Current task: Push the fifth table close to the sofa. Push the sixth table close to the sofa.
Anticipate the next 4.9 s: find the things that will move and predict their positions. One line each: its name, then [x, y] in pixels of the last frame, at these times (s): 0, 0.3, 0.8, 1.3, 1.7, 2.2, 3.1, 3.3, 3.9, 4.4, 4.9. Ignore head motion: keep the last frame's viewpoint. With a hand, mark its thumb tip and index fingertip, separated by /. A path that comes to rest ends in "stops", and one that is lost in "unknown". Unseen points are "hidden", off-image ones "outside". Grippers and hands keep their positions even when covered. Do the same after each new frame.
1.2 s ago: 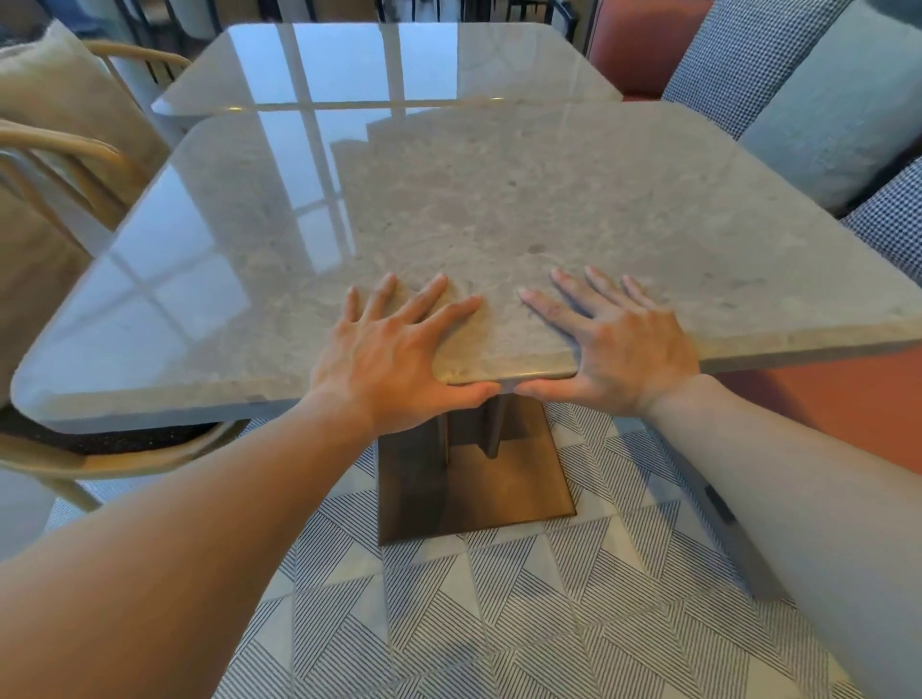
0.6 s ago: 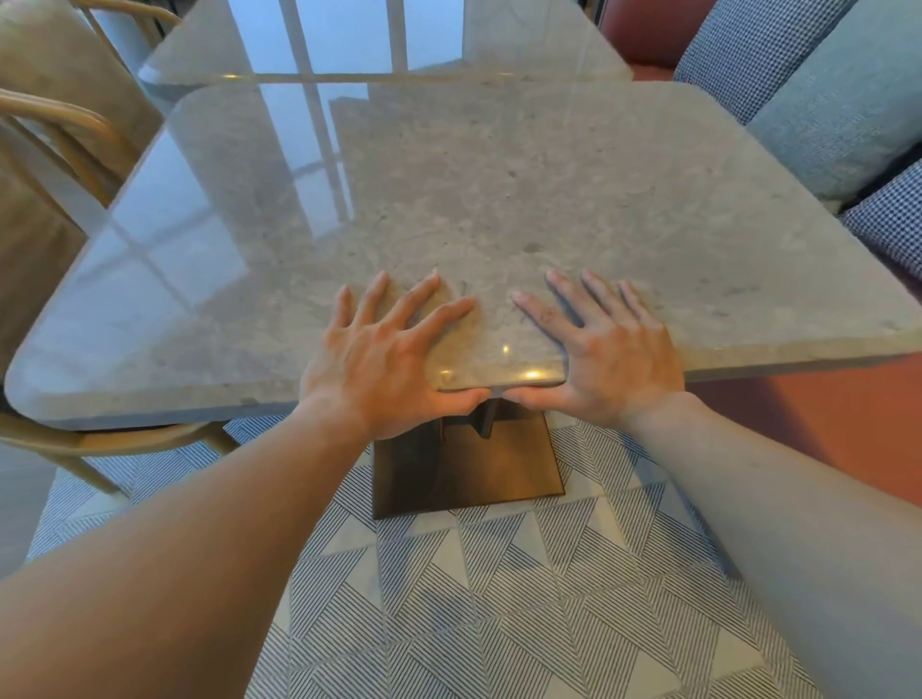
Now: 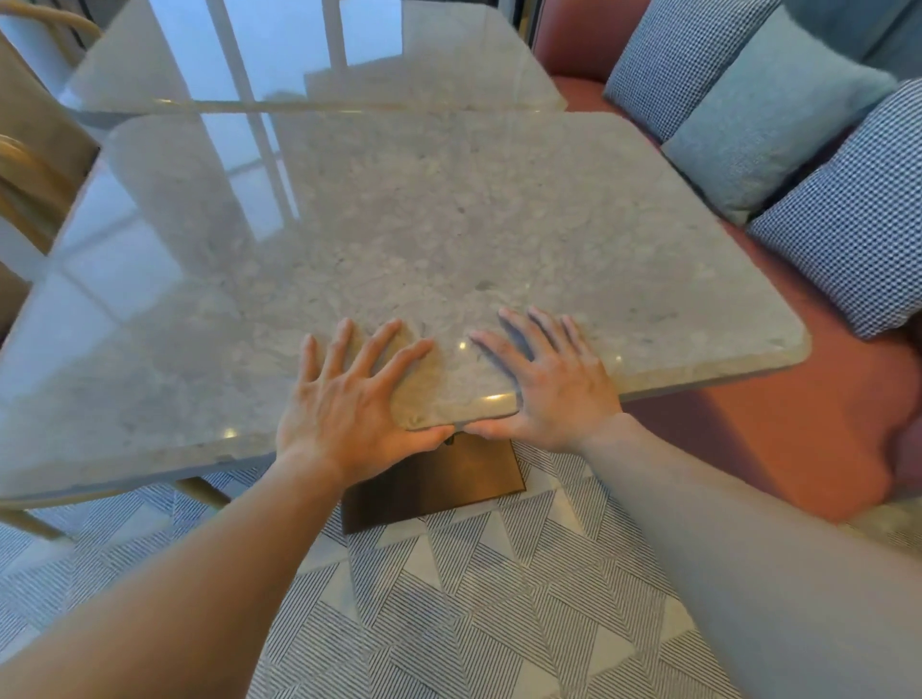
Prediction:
grey marble-top table: [396, 259] [411, 240] [411, 240] [411, 240] [411, 240] [411, 240] [411, 240] [411, 240] [397, 261] [397, 239] [354, 258]
left hand: [456, 425]/[426, 335] [374, 284]/[376, 219] unknown
right hand: [464, 427]/[472, 331] [439, 332]/[458, 291] unknown

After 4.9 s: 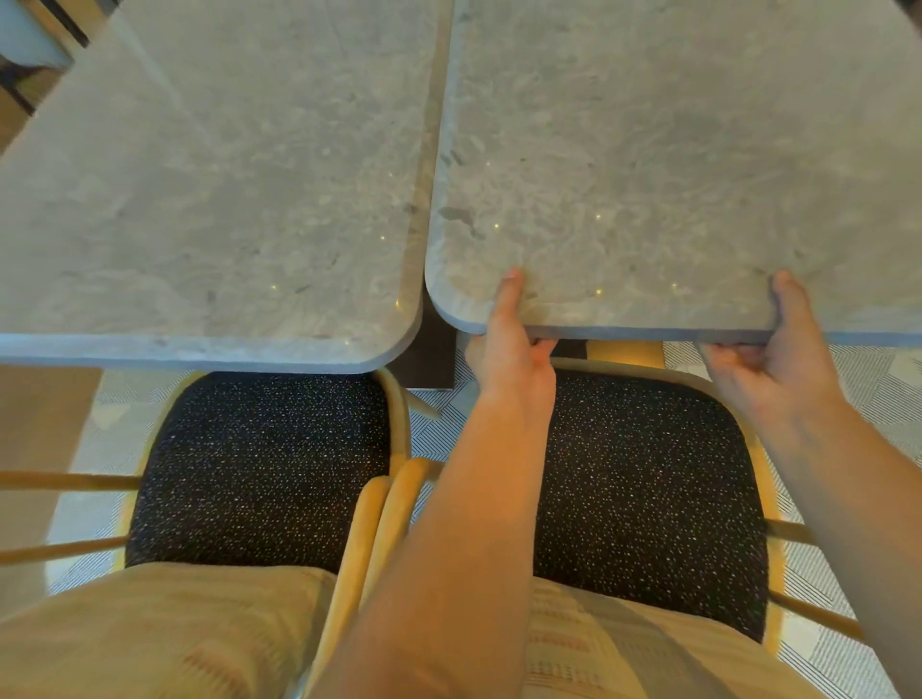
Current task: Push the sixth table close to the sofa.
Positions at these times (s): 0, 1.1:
left hand: [530, 278]/[503, 291] [518, 302]/[500, 309]
right hand: [763, 262]/[743, 281] [773, 306]/[753, 313]

